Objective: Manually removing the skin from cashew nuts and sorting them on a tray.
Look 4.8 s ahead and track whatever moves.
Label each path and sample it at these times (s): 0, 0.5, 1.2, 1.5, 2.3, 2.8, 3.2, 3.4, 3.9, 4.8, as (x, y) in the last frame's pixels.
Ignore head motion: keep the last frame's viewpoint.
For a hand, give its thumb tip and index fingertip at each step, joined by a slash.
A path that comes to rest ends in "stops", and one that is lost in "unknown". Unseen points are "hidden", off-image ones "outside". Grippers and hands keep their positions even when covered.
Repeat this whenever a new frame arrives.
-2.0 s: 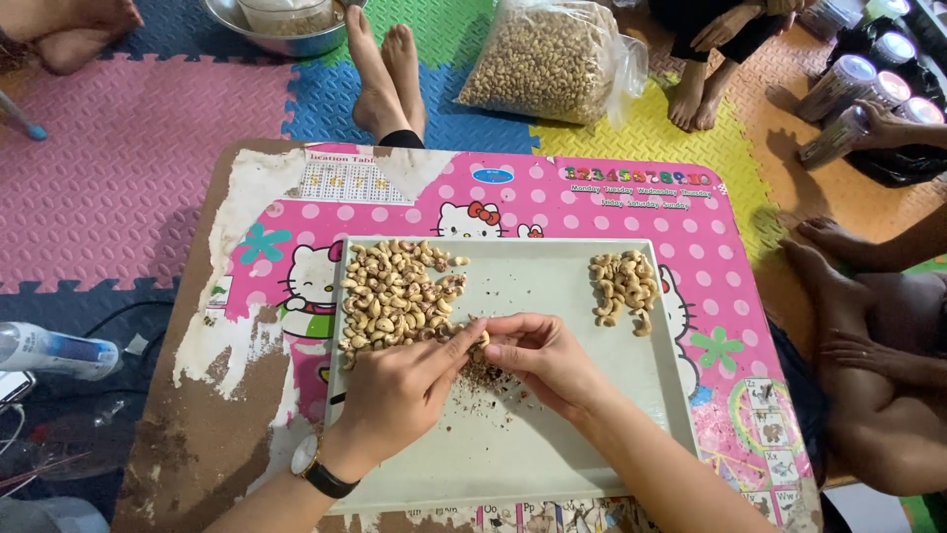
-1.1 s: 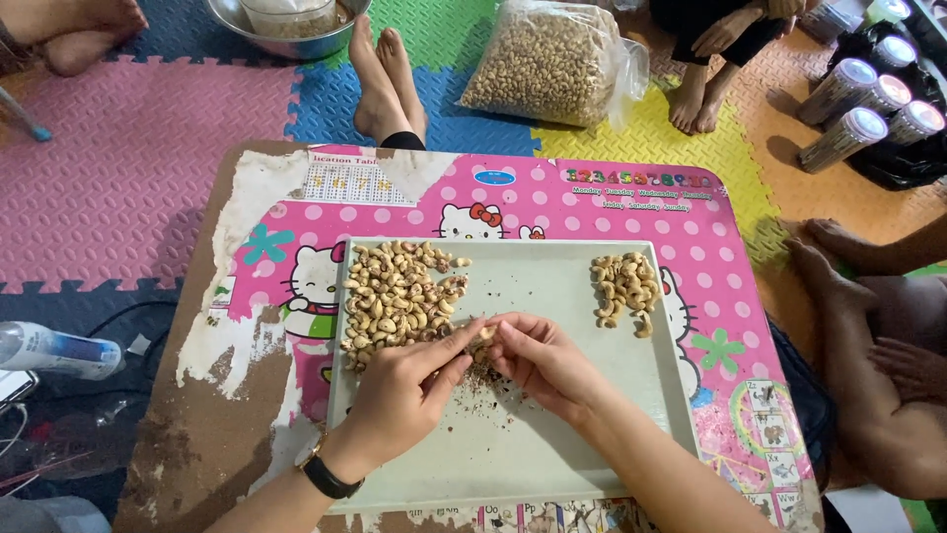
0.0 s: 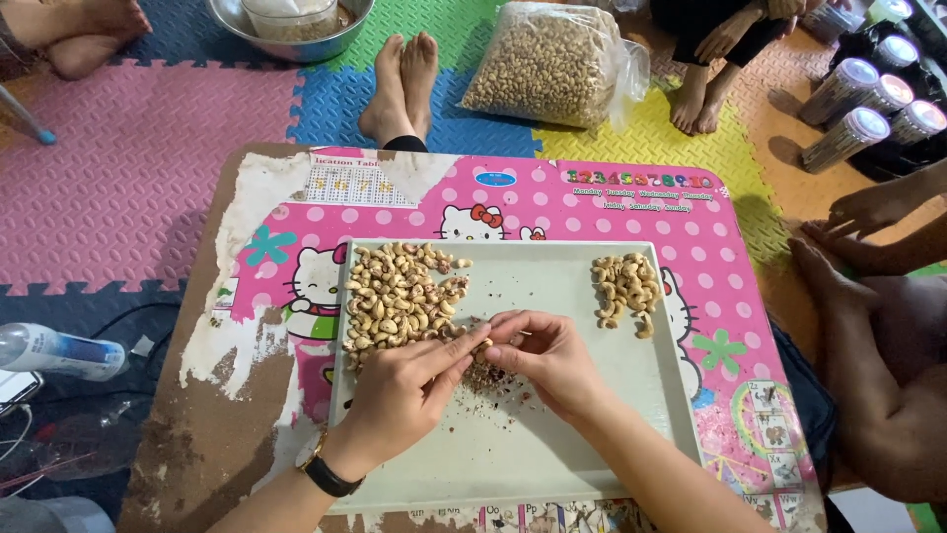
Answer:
small black-handled peeling knife: (419, 373) (419, 371) (421, 369) (433, 388) (417, 384) (415, 372) (418, 372) (417, 371) (413, 372) (421, 368)
cashew nut: (485, 343) (487, 342) (593, 274) (630, 276) hidden hidden hidden hidden hidden hidden
left hand: (456, 365)/(490, 325) (452, 367)/(492, 327) (463, 365)/(486, 332) (472, 380)/(481, 371) (476, 385)/(478, 363) (452, 361)/(471, 324) (447, 368)/(483, 322) (447, 367)/(482, 319) (452, 361)/(474, 310) (452, 358)/(462, 300)
right hand: (493, 357)/(497, 343) (495, 357)/(505, 352) (595, 292)/(593, 270) (639, 286)/(639, 272) (454, 265)/(462, 259) (506, 340)/(493, 317) (501, 337)/(486, 320) stops

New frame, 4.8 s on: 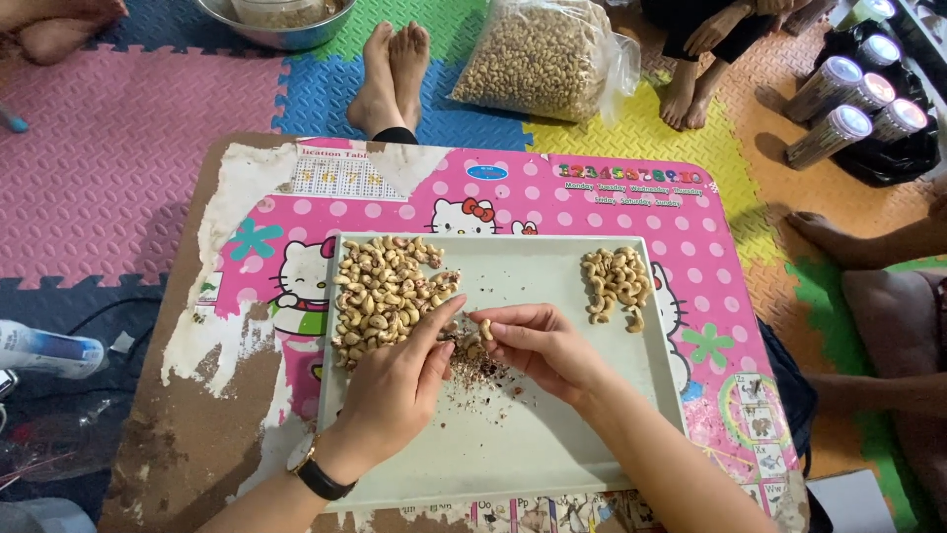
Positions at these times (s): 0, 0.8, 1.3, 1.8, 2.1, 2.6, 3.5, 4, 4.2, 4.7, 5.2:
small black-handled peeling knife: (414, 360) (411, 365) (418, 378) (410, 381) (396, 366) (409, 364) stops
cashew nut: (485, 329) (606, 262) hidden hidden hidden hidden hidden hidden hidden hidden hidden
cashew nut: hidden hidden hidden hidden (455, 295) (481, 339) stops
left hand: (446, 350)/(456, 291) (450, 350)/(461, 301) (464, 369)/(491, 333) (462, 373)/(485, 337) (440, 344)/(452, 307) (450, 354)/(477, 313) (445, 356)/(480, 326) (442, 354)/(479, 325) (446, 353)/(479, 325) stops
right hand: (497, 330)/(477, 317) (616, 273)/(610, 257) (516, 256)/(506, 245) (425, 252)/(416, 233) (465, 314)/(452, 288) (490, 352)/(482, 328) (491, 355)/(485, 333) (492, 353)/(487, 331) (491, 357)/(485, 332) (489, 355)/(485, 332) (493, 347)/(485, 330)

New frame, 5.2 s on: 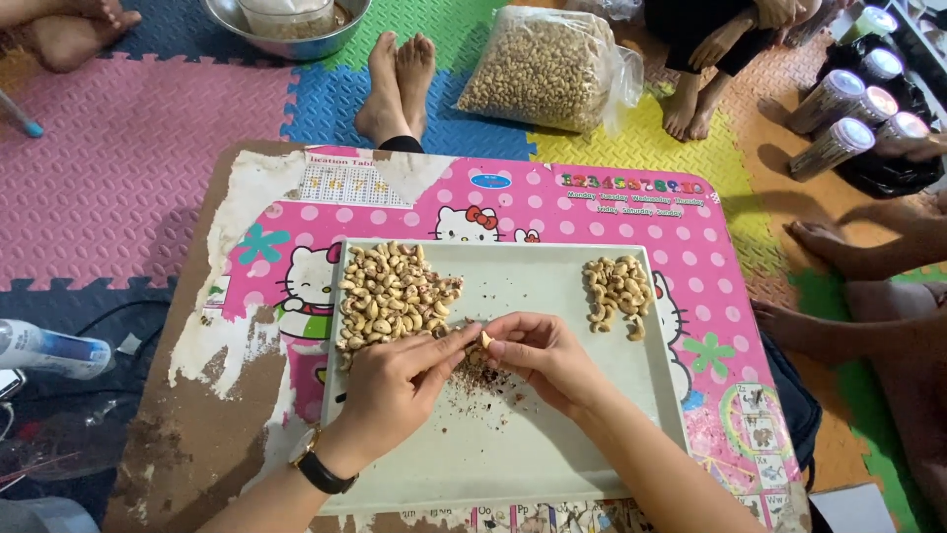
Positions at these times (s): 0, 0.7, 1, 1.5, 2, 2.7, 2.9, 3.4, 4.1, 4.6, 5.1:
left hand: (454, 358)/(479, 325) (447, 359)/(483, 327) (450, 360)/(484, 330) (449, 356)/(472, 335) (452, 351)/(452, 337) (445, 355)/(482, 319) (441, 358)/(480, 325) (453, 364)/(458, 346) (458, 363)/(478, 326) (457, 364)/(479, 321) (456, 359)/(470, 315)

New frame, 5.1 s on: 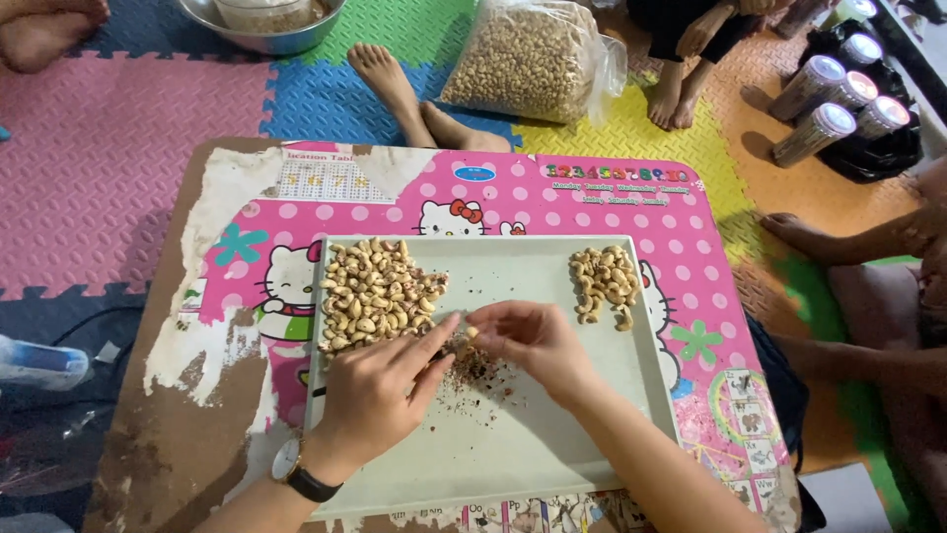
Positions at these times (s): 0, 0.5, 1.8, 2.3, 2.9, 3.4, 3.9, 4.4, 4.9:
small black-handled peeling knife: (391, 370) (407, 385) (374, 366) (383, 374) stops
cashew nut: (471, 332) (598, 258) hidden hidden hidden hidden hidden hidden hidden
cashew nut: hidden hidden (450, 298) (463, 344) stops
left hand: (441, 356)/(454, 311) (458, 382)/(448, 383) (416, 357)/(421, 313) (436, 368)/(456, 319) (434, 370)/(457, 319) (423, 366)/(452, 321) (420, 363)/(456, 322) (429, 366)/(455, 320) (420, 361)/(456, 320)
right hand: (480, 347)/(471, 320) (605, 278)/(595, 262) (462, 305)/(445, 298) (470, 343)/(454, 336) stops

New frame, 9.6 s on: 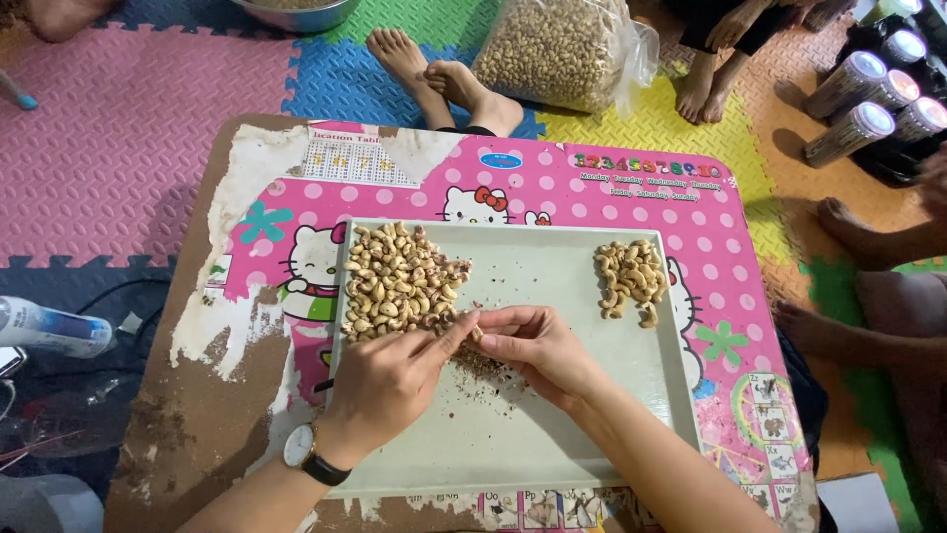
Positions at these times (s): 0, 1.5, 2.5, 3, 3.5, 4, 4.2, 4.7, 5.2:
left hand: (433, 349)/(471, 309) (428, 343)/(469, 308) (448, 350)/(473, 308) (452, 350)/(474, 310) (450, 351)/(477, 309) (451, 351)/(478, 307) (450, 355)/(480, 310) (425, 338)/(472, 304) (453, 350)/(470, 298)

